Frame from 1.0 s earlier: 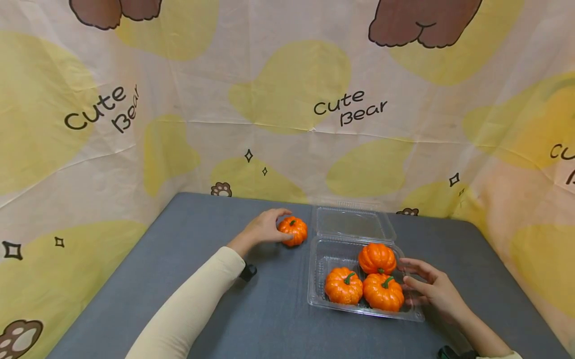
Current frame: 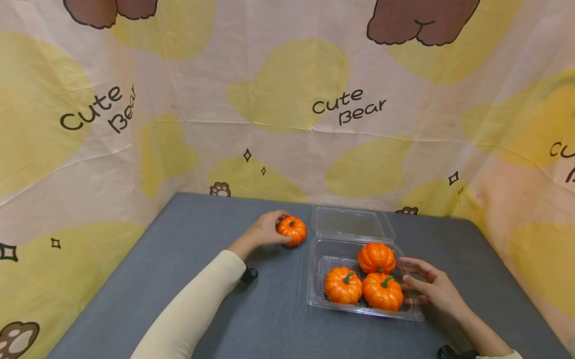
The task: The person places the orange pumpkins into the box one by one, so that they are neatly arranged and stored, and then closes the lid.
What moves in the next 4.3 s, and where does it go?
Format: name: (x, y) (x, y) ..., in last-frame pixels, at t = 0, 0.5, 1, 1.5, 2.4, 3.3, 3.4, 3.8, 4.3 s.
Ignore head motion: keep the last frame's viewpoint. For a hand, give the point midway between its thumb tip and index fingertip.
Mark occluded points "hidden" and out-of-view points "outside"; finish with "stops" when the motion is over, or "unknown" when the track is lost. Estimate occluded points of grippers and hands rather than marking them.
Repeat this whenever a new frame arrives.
small orange pumpkin: (291, 231) (292, 229) (294, 225) (306, 227) (334, 243) (342, 250) stops
left hand: (288, 228) (288, 226) (290, 224) (303, 227) (331, 242) (338, 249) stops

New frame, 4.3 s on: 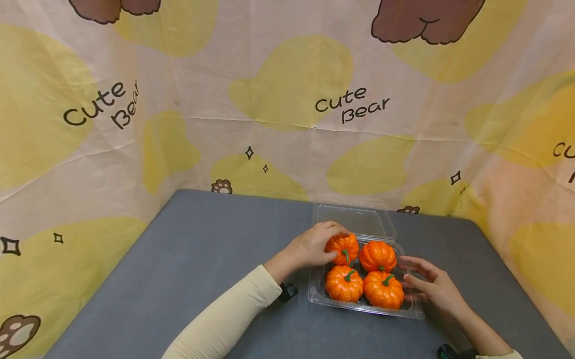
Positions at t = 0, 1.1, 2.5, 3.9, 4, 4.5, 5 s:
left hand: (340, 245) (347, 250) (346, 250) (340, 245) (341, 244) (327, 227) (317, 217)

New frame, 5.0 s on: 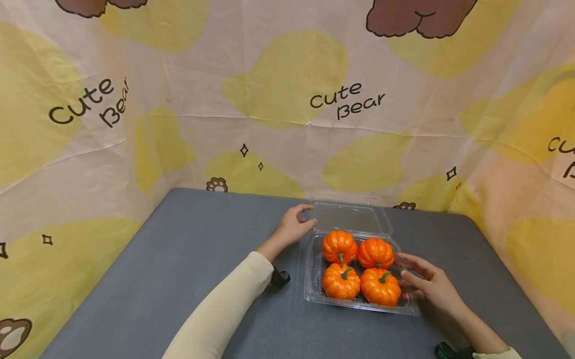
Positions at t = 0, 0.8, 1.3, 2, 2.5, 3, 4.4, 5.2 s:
clear plastic box's hinged lid: (349, 218) (349, 218) (348, 214) (352, 198) (353, 197) (357, 198) (367, 241) (362, 260)
left hand: (312, 215) (310, 216) (310, 216) (310, 214) (308, 210) (310, 211) (307, 243) (308, 261)
right hand: (396, 265) (396, 265) (395, 264) (396, 271) (396, 270) (395, 270) (409, 275) (418, 279)

